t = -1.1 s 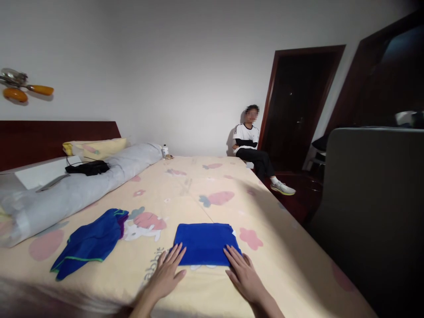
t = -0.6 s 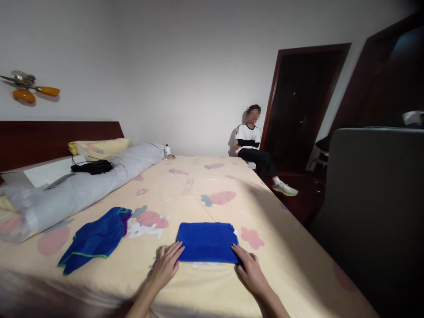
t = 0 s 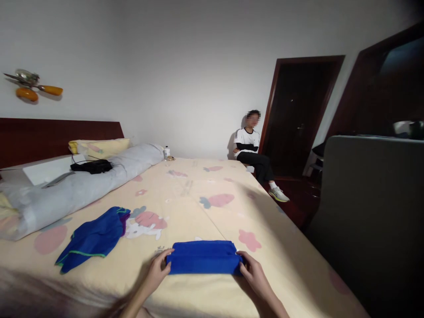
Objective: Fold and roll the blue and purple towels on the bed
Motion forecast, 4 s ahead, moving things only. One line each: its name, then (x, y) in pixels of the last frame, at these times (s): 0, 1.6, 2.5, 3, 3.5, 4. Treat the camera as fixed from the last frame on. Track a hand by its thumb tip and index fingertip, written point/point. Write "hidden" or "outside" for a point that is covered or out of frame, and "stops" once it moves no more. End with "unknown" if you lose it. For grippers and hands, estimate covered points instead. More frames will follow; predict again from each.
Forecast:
blue towel with white tag: (204, 257) (202, 240) (204, 238) (202, 236) (204, 235) (223, 255)
left hand: (168, 263)/(176, 252) (174, 239)/(175, 233) (180, 248)/(182, 232) (173, 243)/(184, 235) (172, 244)/(180, 235) (216, 292)/(217, 277)
right hand: (240, 263)/(234, 255) (231, 239)/(230, 234) (225, 245)/(224, 230) (231, 242)/(226, 232) (232, 231)/(228, 228) (229, 224)/(221, 220)

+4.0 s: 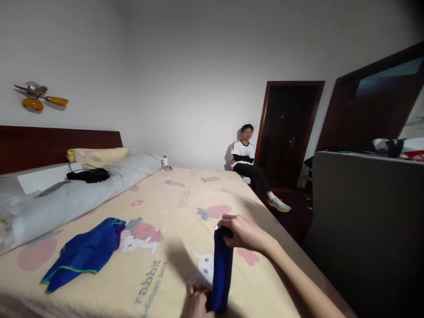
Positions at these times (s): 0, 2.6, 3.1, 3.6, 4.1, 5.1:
blue towel with white tag: (222, 268) (294, 261) stops
blue towel with green trim: (86, 250) hidden (101, 208) (162, 258) (184, 276) (201, 269)

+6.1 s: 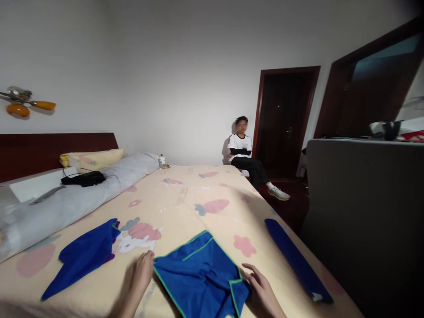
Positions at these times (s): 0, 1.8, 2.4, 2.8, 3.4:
blue towel with green trim: (201, 277) (202, 262) (202, 257) (203, 254) (204, 251)
left hand: (153, 254)/(159, 258) (160, 238)/(165, 231) (159, 231)/(152, 231) (156, 222)/(151, 224) (161, 218)/(159, 218)

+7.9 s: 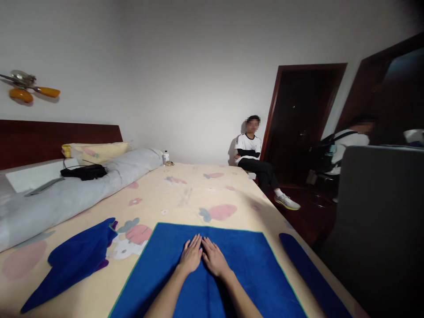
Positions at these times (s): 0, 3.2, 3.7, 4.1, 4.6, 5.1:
blue towel with green trim: (207, 276) (208, 264) (210, 262) (208, 264) (212, 240) (213, 241)
left hand: (200, 250)/(202, 238) (214, 233)/(211, 227) (212, 222)/(209, 217) (192, 193)/(191, 192) (156, 194)/(158, 191) (156, 199)/(155, 192)

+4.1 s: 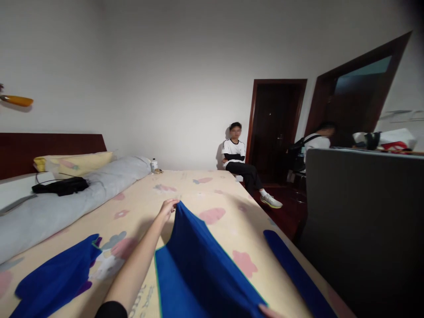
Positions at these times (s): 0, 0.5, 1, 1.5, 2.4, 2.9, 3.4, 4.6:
blue towel with green trim: (199, 269) (199, 242) (201, 242) (199, 240) (199, 212) (203, 277) (203, 286) (203, 285)
left hand: (181, 200)/(180, 199) (144, 203)/(145, 200) (143, 208)/(142, 202) (145, 211)/(141, 209) (154, 202)/(150, 202) outside outside (192, 276)/(191, 260)

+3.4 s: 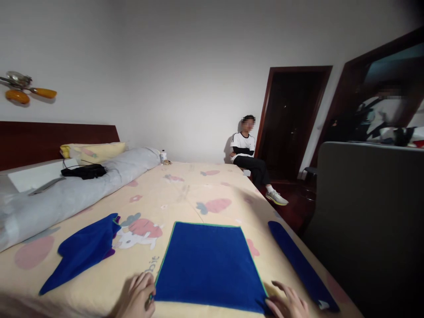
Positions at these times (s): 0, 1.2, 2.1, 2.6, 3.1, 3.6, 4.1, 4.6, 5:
blue towel with green trim: (209, 262) (208, 262) (208, 262) (208, 262) (208, 262) (208, 262) (209, 258) (209, 252) (209, 252)
left hand: (150, 298)/(158, 295) (199, 254)/(198, 241) (193, 234)/(193, 225) (184, 231)/(181, 222) (178, 295)/(182, 272) (150, 296)/(165, 288) (158, 274)/(160, 273) (156, 267)/(162, 260) (158, 277)/(169, 270)
right hand: (264, 298)/(264, 296) (205, 258)/(204, 243) (213, 237)/(215, 229) (231, 232)/(240, 225) (240, 301)/(237, 276) (269, 311)/(259, 301) (262, 283)/(258, 284) (263, 279)/(259, 281) (262, 287)/(253, 282)

